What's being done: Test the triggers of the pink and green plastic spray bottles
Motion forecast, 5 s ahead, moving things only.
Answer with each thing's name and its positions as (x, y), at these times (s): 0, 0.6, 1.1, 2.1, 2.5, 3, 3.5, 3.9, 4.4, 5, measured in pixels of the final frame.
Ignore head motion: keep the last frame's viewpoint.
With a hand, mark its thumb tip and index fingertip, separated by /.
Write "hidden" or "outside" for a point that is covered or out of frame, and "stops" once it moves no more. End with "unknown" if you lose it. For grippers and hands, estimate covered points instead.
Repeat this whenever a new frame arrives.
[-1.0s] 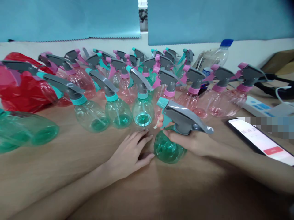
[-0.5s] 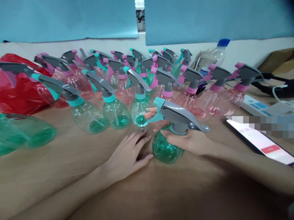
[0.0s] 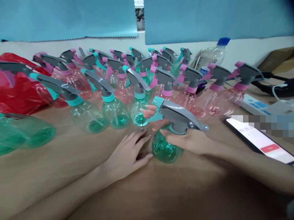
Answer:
right hand: (165, 134)/(144, 111) (165, 135)/(144, 110) (164, 135)/(144, 112) (166, 134)/(155, 125) (166, 132)/(151, 123) (162, 132)/(145, 110) (164, 133)/(144, 117) (163, 133)/(142, 112) (163, 133)/(144, 122) (162, 133)/(144, 114)

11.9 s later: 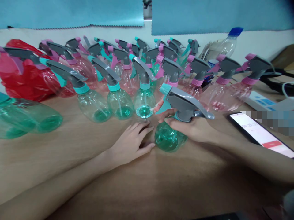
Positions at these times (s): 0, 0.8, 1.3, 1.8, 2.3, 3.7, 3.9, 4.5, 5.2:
green spray bottle with grey and teal trigger: (173, 130) (173, 130) (172, 130) (172, 129) (155, 136) (64, 111) stops
green spray bottle with grey and teal trigger: (93, 104) (93, 104) (93, 104) (93, 104) (93, 104) (93, 104) (93, 109) (93, 115) (136, 138)
left hand: (154, 145)/(154, 128) (154, 145)/(154, 128) (155, 145)/(155, 127) (154, 145)/(155, 127) (147, 159)/(144, 129) (59, 123)/(47, 113) (60, 122)/(43, 111) (59, 120)/(43, 107) (138, 161)/(126, 123)
right hand: (168, 123)/(157, 114) (168, 121)/(168, 115) (165, 121)/(161, 112) (162, 118)/(161, 112) (134, 127)/(135, 125) (80, 121)/(96, 100) (71, 118)/(95, 93) (74, 124)/(90, 104) (130, 157)/(141, 137)

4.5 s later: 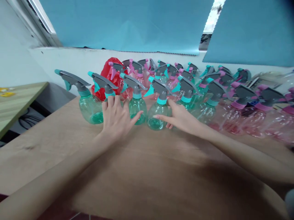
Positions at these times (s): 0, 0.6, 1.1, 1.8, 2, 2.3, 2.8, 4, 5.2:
green spray bottle with grey and teal trigger: (159, 114) (204, 142) (269, 160) (257, 143) (255, 141) (256, 140) (260, 140) (258, 143) (256, 144)
left hand: (142, 112)/(132, 100) (211, 164)/(198, 126) (265, 183)/(267, 141) (217, 158)/(218, 133) (215, 155)/(213, 133) (215, 157)/(212, 138) (217, 158)/(213, 140) stops
right hand: (156, 117)/(160, 105) (219, 156)/(220, 141) (284, 153)/(270, 130) (257, 129)/(250, 119) (258, 127)/(248, 117) (260, 126)/(262, 126) (262, 128)/(268, 124) (253, 129)/(249, 124) (254, 130)/(247, 120)

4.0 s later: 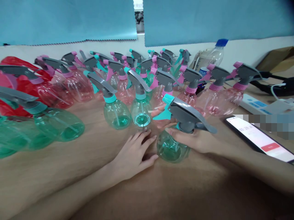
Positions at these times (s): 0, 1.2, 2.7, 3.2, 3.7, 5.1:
right hand: (167, 129)/(157, 127) (168, 129)/(158, 121) (171, 131)/(164, 134) (168, 129)/(154, 121) (168, 129)/(153, 120) (169, 131)/(154, 123)

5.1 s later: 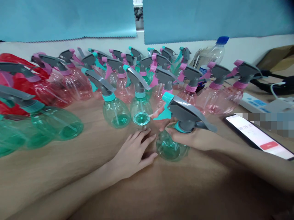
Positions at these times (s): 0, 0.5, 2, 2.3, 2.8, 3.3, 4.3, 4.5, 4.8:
right hand: (168, 129)/(154, 121) (171, 131)/(159, 128) (163, 130)/(157, 125) (164, 131)/(153, 114) (164, 130)/(151, 121) (164, 131)/(152, 123) (165, 129)/(151, 125) (165, 129)/(154, 129) (167, 131)/(160, 124)

